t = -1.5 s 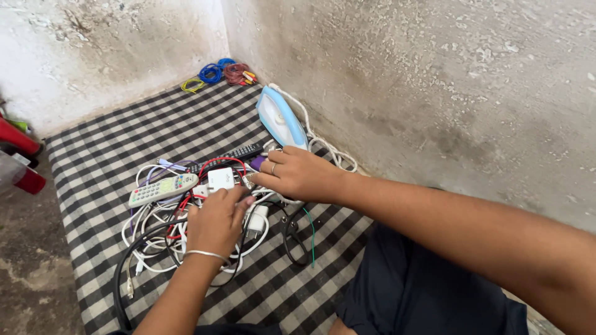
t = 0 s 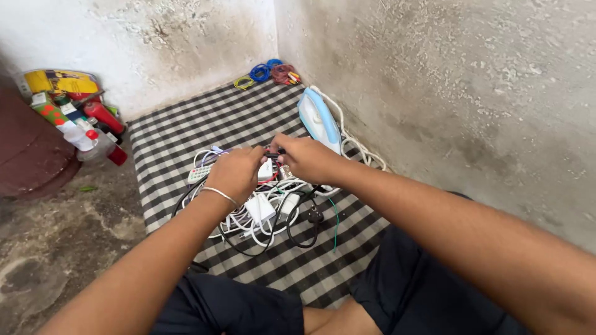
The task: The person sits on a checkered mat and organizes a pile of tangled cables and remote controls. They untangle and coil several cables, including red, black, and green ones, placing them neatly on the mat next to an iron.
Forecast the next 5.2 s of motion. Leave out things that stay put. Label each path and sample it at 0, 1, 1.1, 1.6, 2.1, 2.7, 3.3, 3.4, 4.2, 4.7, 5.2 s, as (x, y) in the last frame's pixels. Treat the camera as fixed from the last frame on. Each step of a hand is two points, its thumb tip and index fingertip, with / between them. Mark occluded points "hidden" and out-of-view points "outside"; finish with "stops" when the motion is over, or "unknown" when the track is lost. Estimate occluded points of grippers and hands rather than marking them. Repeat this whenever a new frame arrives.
thick black power cable with plug: (270, 154) (280, 175) (283, 168) (235, 169) (290, 158) (290, 160) (291, 151) (289, 155) (289, 160) (290, 157) (280, 153)
left hand: (264, 161)/(258, 160) (260, 187)/(260, 185) (265, 180)/(265, 175) (282, 189)/(282, 187) (279, 161)/(280, 161) (272, 166)/(272, 167) (282, 146)/(278, 153) (279, 152)/(277, 154) (275, 163)/(277, 164) (286, 169)/(289, 164) (272, 158)/(269, 144)
right hand: (278, 159)/(274, 152) (304, 175)/(302, 179) (306, 164)/(302, 168) (297, 183)/(302, 188) (304, 158)/(304, 166) (308, 164)/(311, 173) (304, 152)/(311, 170) (301, 156)/(311, 172) (301, 165)/(305, 172) (303, 162)/(309, 162) (292, 159)/(298, 177)

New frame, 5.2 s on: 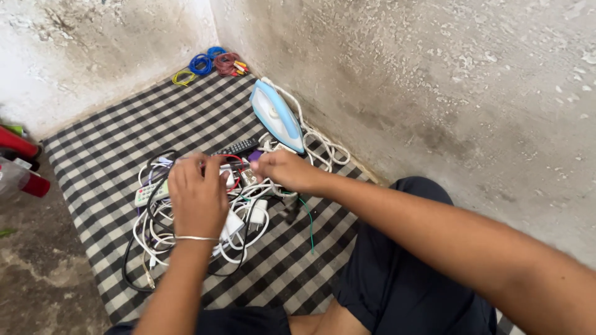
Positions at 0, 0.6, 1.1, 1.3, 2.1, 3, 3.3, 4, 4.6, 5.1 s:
thick black power cable with plug: (235, 166) (268, 157) (264, 158) (260, 146) (204, 129) (209, 158) (227, 178) (234, 189) (223, 170) (218, 155)
left hand: (226, 174)/(220, 158) (261, 170)/(256, 182) (251, 167)/(252, 180) (243, 161)/(260, 168) (182, 166)/(169, 141) (222, 168)/(208, 145) (239, 178)/(247, 194) (222, 178)/(239, 200) (203, 175)/(226, 171) (177, 178)/(199, 158)
right hand: (249, 169)/(260, 186) (279, 132)/(271, 134) (272, 150)/(283, 154) (270, 146)/(281, 119) (264, 160)/(256, 159) (251, 195)/(240, 187) (248, 195)/(241, 172) (235, 187)/(240, 185) (232, 154)/(232, 163) (250, 158)/(244, 158)

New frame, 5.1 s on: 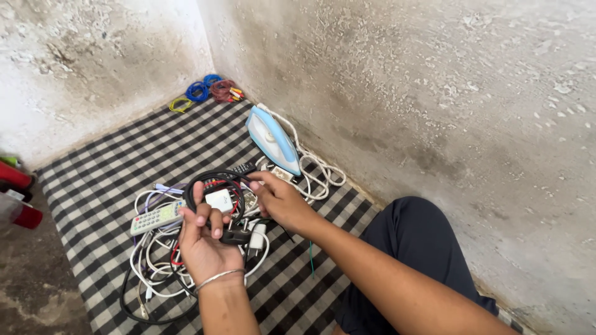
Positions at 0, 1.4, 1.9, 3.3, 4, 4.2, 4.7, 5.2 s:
thick black power cable with plug: (219, 181) (229, 190) (249, 214) (243, 210) (244, 204) (247, 200) (248, 200) (243, 200)
left hand: (179, 207)/(200, 185) (230, 194)/(243, 198) (252, 199)/(264, 214) (224, 202)/(240, 216) (230, 199)/(253, 196) (234, 198)/(256, 201) (213, 202)/(228, 195) (222, 207)/(240, 194)
right hand: (251, 184)/(245, 183) (252, 217)/(244, 205) (259, 223)/(249, 190) (243, 192)/(247, 210) (250, 184)/(243, 188) (250, 183)/(248, 185) (261, 165)/(242, 182) (254, 177)/(243, 179)

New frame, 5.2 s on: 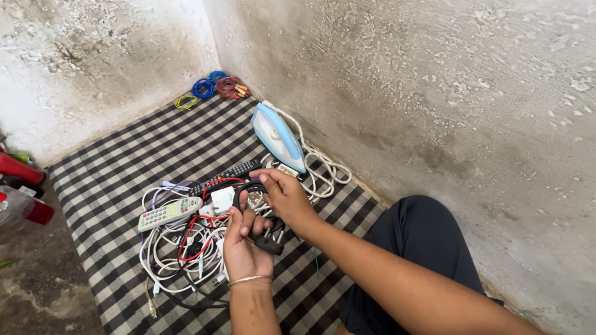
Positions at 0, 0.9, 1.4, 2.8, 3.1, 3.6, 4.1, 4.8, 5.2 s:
thick black power cable with plug: (250, 200) (228, 185) (198, 170) (251, 201) (254, 206) (262, 204) (257, 195) (227, 190) (224, 206)
left hand: (229, 207)/(246, 194) (179, 191)/(205, 167) (150, 168)/(167, 147) (228, 191)/(250, 209) (228, 195)/(254, 205) (239, 194)/(273, 193) (231, 194)/(262, 192) (190, 202)/(215, 197) (187, 214)/(211, 205)
right hand: (261, 177)/(249, 178) (261, 170)/(251, 179) (250, 193)/(246, 192) (248, 176)/(243, 182) (251, 174)/(250, 184) (260, 167)/(260, 174) (255, 169)/(251, 169) (256, 185)/(250, 189) (266, 207)/(272, 215)

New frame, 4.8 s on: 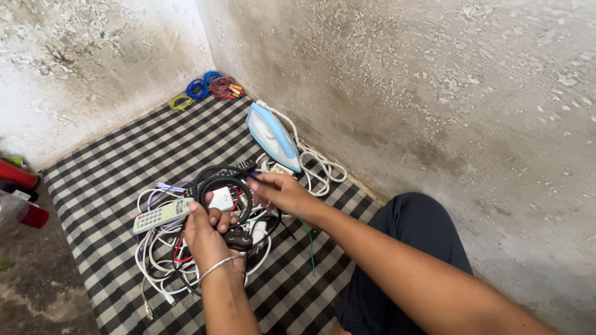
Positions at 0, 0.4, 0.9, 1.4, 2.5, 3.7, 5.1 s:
thick black power cable with plug: (224, 191) (221, 206) (230, 213) (251, 210) (222, 227) (234, 222) (268, 231)
left hand: (187, 203)/(212, 198) (185, 215)/(208, 206) (192, 215)/(211, 216) (221, 211)/(236, 212) (191, 246)/(206, 237) (198, 242)/(223, 220) (240, 228)/(262, 221)
right hand: (253, 185)/(247, 189) (264, 207)/(270, 215) (279, 183)/(270, 188) (269, 191)/(266, 197) (318, 166)/(314, 171) (267, 217)/(262, 213) (277, 203)/(278, 199)

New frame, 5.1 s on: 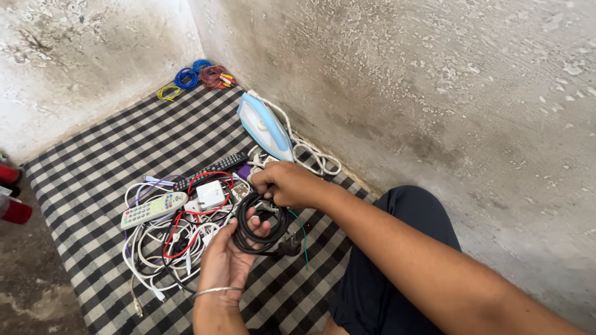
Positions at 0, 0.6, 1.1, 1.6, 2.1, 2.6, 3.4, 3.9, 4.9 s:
thick black power cable with plug: (260, 223) (239, 214) (226, 212) (231, 202) (232, 201) (251, 199) (244, 212) (257, 219) (245, 206)
left hand: (231, 220)/(253, 213) (209, 215)/(230, 208) (188, 223)/(210, 211) (197, 216)/(213, 203) (209, 207)/(224, 211) (232, 204)/(253, 205) (235, 222)/(229, 214) (248, 215)/(231, 190) (232, 191)/(226, 205)
right hand: (269, 195)/(270, 191) (247, 193)/(240, 189) (267, 195)/(266, 190) (261, 208)/(258, 205) (255, 188)/(249, 190) (271, 180)/(266, 183) (258, 201)/(254, 210) (260, 199)/(262, 213) (256, 183)/(255, 185)

